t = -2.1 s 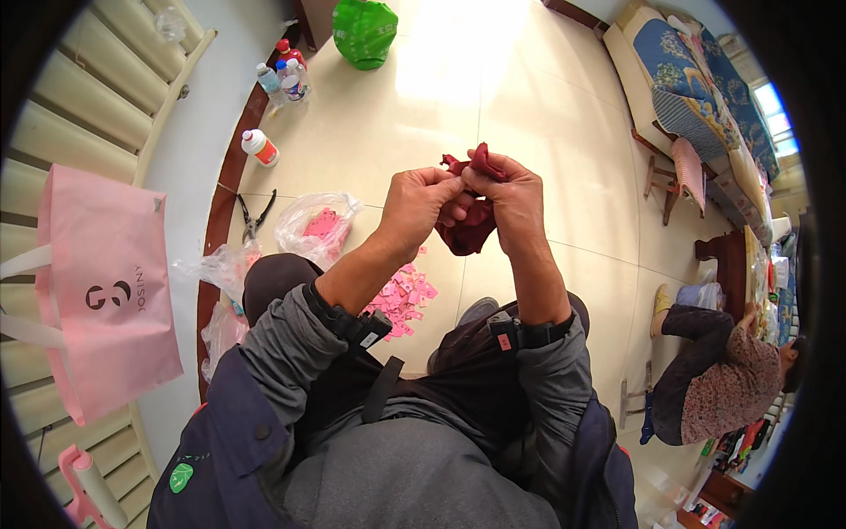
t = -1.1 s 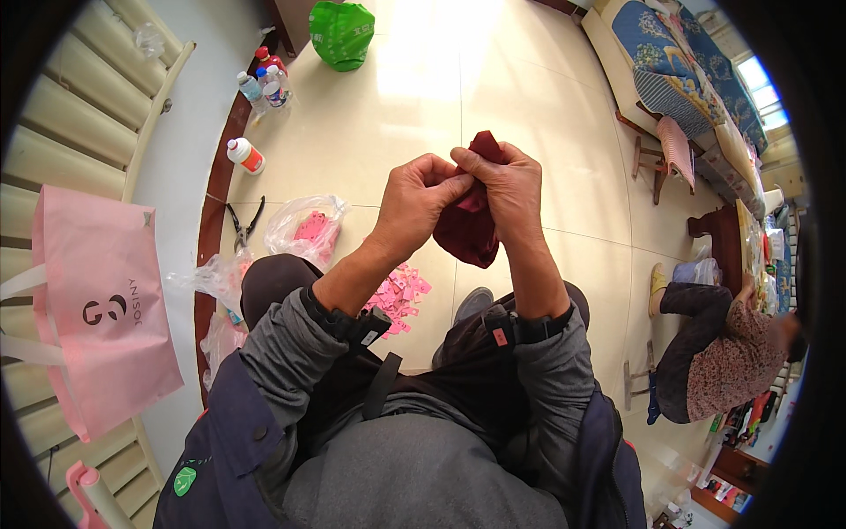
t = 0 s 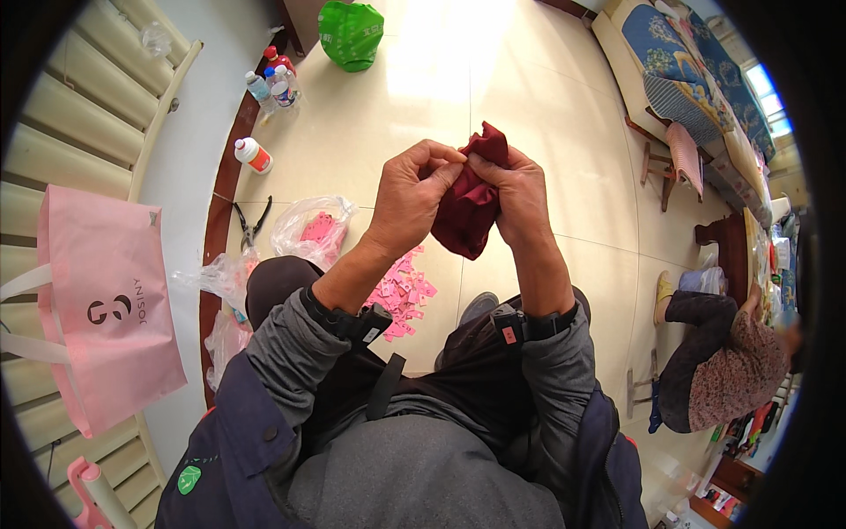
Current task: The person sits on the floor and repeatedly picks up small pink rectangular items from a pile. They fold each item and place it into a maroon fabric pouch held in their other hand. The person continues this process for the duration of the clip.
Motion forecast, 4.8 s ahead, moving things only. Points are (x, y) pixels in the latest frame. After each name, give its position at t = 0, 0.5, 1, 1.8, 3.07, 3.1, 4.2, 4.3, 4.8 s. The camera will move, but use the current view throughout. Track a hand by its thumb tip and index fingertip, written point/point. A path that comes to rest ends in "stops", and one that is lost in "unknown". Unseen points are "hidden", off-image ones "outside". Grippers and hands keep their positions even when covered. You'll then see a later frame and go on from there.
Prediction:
maroon cloth: (469, 201) (474, 207) (473, 202) (470, 214) (470, 207) (471, 207) (489, 199) (483, 202) (473, 220)
small pink plastic tag: (463, 152) (469, 143) (472, 137) hidden hidden hidden (443, 163) (452, 171) (445, 182)
left hand: (459, 164)/(461, 165) (462, 172)/(462, 166) (462, 171)/(460, 136) (465, 172)/(460, 174) (458, 162)/(455, 162) (459, 165)/(456, 163) (436, 161)/(435, 169) (446, 167)/(444, 175) (456, 182)/(461, 180)
right hand: (471, 156)/(468, 145) (479, 158)/(472, 149) (480, 158)/(475, 148) (472, 162)/(471, 154) (475, 162)/(466, 155) (475, 163)/(466, 154) (519, 144)/(493, 153) (514, 142)/(483, 152) (471, 167)/(468, 157)

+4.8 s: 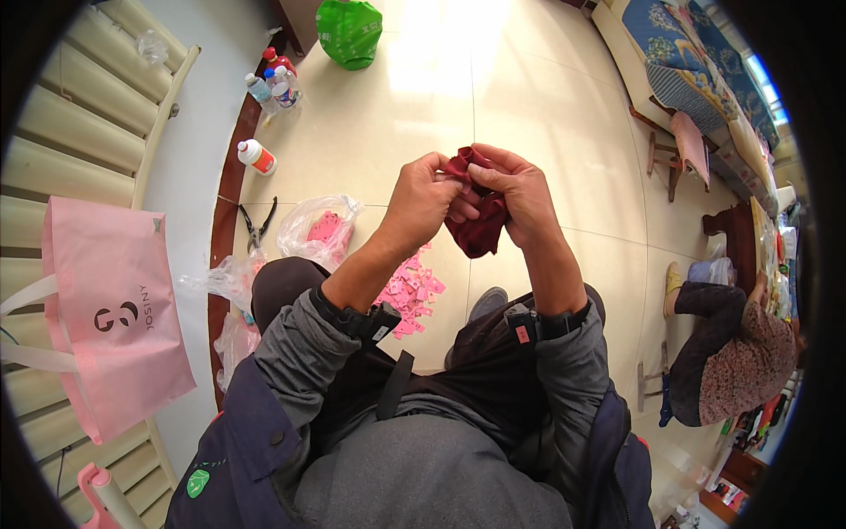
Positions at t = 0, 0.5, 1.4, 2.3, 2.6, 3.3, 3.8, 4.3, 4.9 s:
maroon cloth: (478, 216) (481, 217) (485, 204) (488, 194) (489, 202) (487, 213) (513, 211) stops
small pink plastic tag: (449, 177) (454, 173) (462, 175) (444, 175) (443, 176) (331, 202) hidden hidden hidden
left hand: (461, 178)/(466, 175) (464, 172)/(466, 175) (447, 172)/(456, 179) (438, 175)/(443, 188) (432, 176)/(442, 187) (324, 204)/(329, 210) (347, 249)/(348, 256) (370, 282)/(366, 276) (372, 280)/(369, 274)
right hand: (475, 162)/(471, 151) (473, 160)/(469, 159) (504, 142)/(477, 147) (500, 140)/(491, 145) (490, 148)/(487, 151) (483, 207)/(484, 203) (506, 208)/(504, 206) (511, 216)/(510, 214) (503, 215)/(501, 212)

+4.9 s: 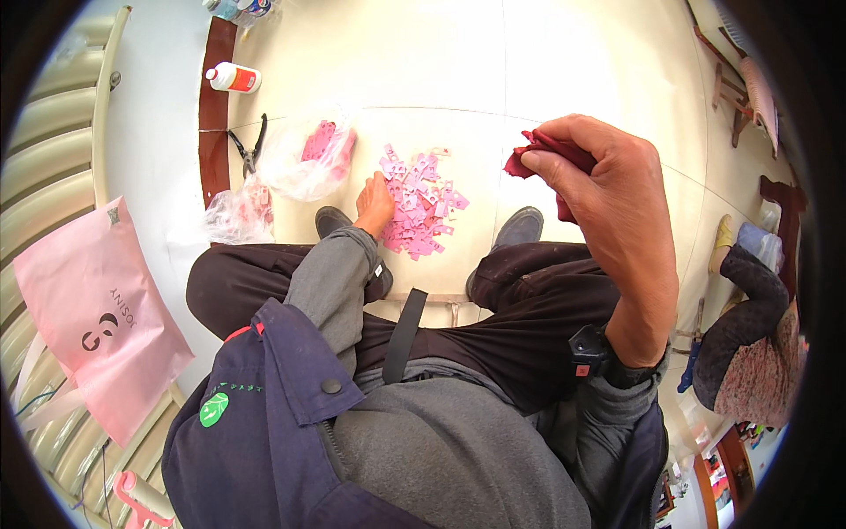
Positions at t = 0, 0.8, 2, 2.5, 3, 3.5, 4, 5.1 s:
maroon cloth: (555, 152) (550, 192) (473, 127) (493, 109) (493, 114) (481, 123) (487, 114) (489, 120)
small pink plastic tag: hidden (397, 143) hidden (453, 69) (456, 72) (464, 65) (473, 58) (472, 85)
left hand: (385, 191)/(382, 184) (400, 152)/(392, 151) (460, 61)/(450, 51) (487, 71)/(462, 46) (491, 74)/(464, 48) (478, 64)/(452, 44) (477, 72)/(444, 44) (483, 99)/(460, 56)
right hand: (539, 153)/(536, 145) (532, 119)/(512, 137) (486, 36)/(463, 20) (479, 38)/(493, 15) (477, 32)/(489, 14) (484, 30)/(473, 26) (503, 23)/(479, 42) (468, 57)/(470, 45)

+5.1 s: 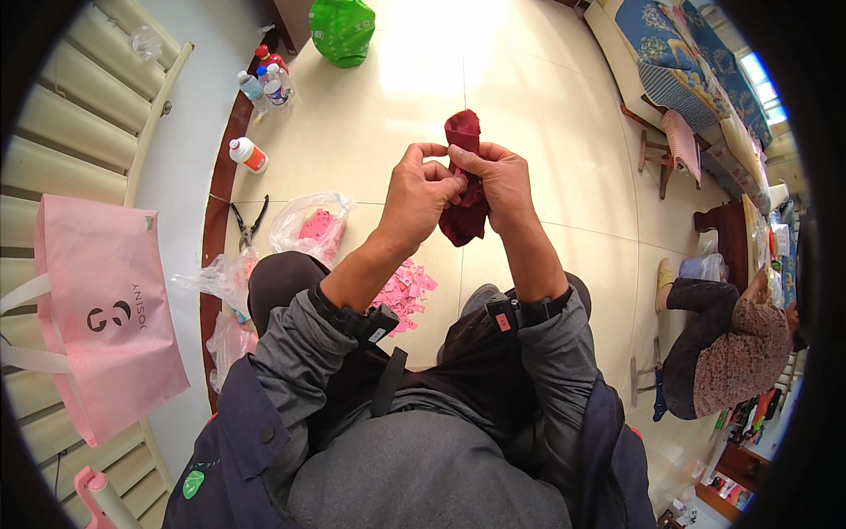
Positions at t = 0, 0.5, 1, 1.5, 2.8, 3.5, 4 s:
maroon cloth: (465, 196) (465, 195) (492, 186) (470, 207) (464, 206) (464, 197) (466, 197)
left hand: (463, 181)/(449, 155) (457, 180)/(447, 150) (441, 172)/(434, 145) (450, 180)/(447, 156) (443, 178)/(446, 183) (448, 177)/(450, 186) (449, 180)/(450, 189)
right hand: (455, 155)/(455, 148) (455, 155)/(456, 153) (493, 143)/(487, 146) (474, 157)/(463, 159) (453, 165)/(449, 154) (453, 154)/(452, 153) (467, 145)/(463, 146)

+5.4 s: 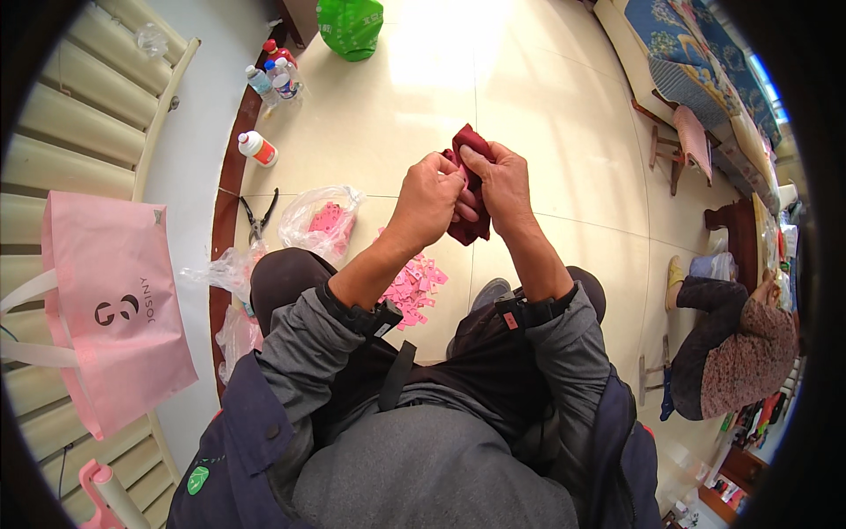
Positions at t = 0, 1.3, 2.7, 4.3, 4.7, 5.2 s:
maroon cloth: (473, 189) (478, 187) (534, 195) (521, 195) (487, 207) (476, 189)
small pink plastic tag: hidden hidden hidden (366, 276) (426, 180) (463, 146)
left hand: (459, 172)/(458, 180) (443, 171)/(446, 178) (307, 210)/(306, 210) (365, 267)/(365, 269) (419, 174)/(417, 179) (459, 149)/(463, 155)
right hand: (461, 155)/(463, 151) (476, 142)/(470, 152) (548, 143)/(538, 137) (519, 157)/(512, 150) (487, 156)/(472, 166) (471, 151)/(471, 142)

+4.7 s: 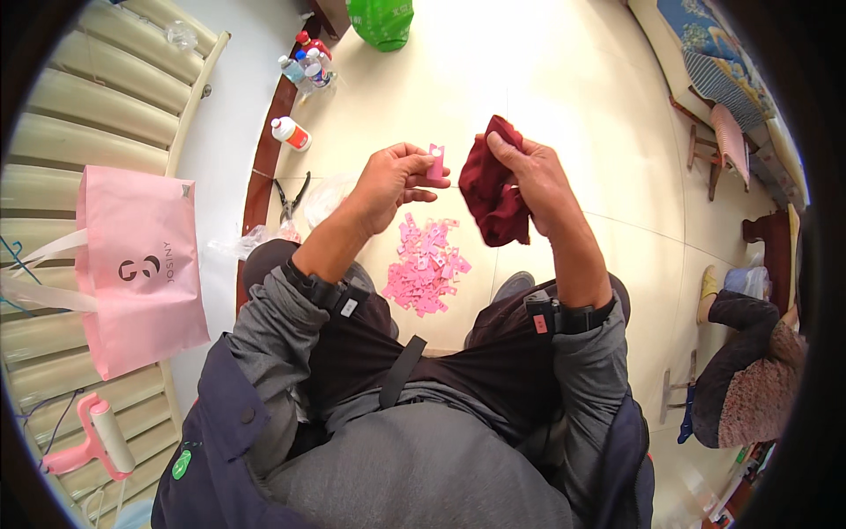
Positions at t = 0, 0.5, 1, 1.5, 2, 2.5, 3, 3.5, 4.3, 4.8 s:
maroon cloth: (493, 188) (483, 169) (483, 172) (481, 179) (484, 188) (505, 161) (489, 175) (490, 175) (494, 188) (485, 178)
small pink plastic tag: (436, 161) (470, 125) (473, 122) (474, 129) (472, 131) (464, 142) (477, 128) (473, 134) (465, 142) (466, 161)
left hand: (429, 155)/(428, 160) (465, 129)/(470, 135) (469, 120)/(474, 131) (463, 118)/(475, 124) (466, 125)/(470, 128) (452, 132)/(453, 139) (468, 133)/(469, 137) (472, 153)/(482, 137) (452, 148)/(460, 120) (459, 154)/(471, 128)
right hand: (492, 134)/(480, 147) (476, 130)/(479, 122) (471, 137)/(473, 131) (485, 117)/(478, 137) (483, 130)/(471, 138) (501, 117)/(498, 139) (477, 134)/(478, 147) (474, 133)/(477, 151) (475, 145)/(478, 160) (474, 141)/(472, 147)

